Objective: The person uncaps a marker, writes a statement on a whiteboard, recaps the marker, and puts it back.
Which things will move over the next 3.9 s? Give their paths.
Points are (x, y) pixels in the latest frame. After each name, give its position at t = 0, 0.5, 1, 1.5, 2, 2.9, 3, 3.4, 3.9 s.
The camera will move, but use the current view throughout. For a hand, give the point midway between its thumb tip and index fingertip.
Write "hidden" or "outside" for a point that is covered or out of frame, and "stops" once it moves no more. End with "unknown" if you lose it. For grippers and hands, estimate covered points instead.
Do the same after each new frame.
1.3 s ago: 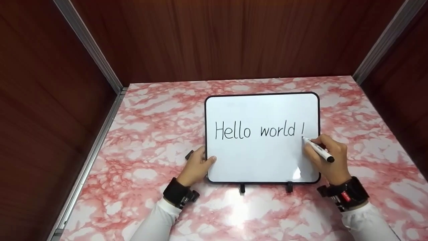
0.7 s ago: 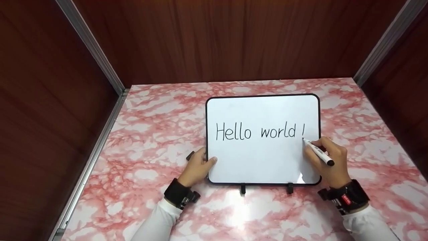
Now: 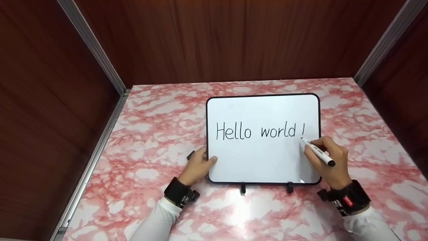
white whiteboard marker: (319, 153) (310, 154) (299, 158) (295, 160) (294, 161) (294, 161) (295, 161) (289, 160) (280, 166)
black marker cap: (191, 155) (191, 155) (191, 155) (191, 155) (192, 153) (188, 142) (192, 141) (221, 150) (237, 163)
left hand: (220, 152) (219, 153) (200, 150) (189, 145) (194, 152) (196, 142) (201, 141) (227, 150) (243, 163)
right hand: (312, 144) (302, 148) (291, 155) (289, 157) (289, 158) (293, 157) (293, 157) (293, 158) (286, 165)

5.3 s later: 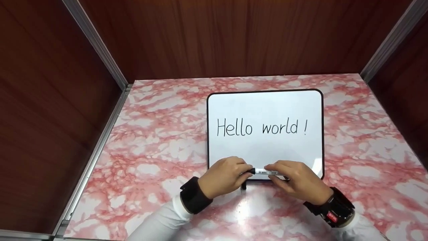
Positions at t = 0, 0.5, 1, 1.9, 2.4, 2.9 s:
white whiteboard marker: (273, 173) (272, 175) (272, 176) (292, 155) (336, 139) (357, 147)
black marker cap: (251, 171) (251, 173) (252, 172) (277, 143) (331, 124) (352, 133)
left hand: (256, 171) (255, 172) (256, 171) (243, 149) (213, 132) (201, 132)
right hand: (271, 171) (267, 174) (267, 174) (293, 155) (337, 139) (357, 148)

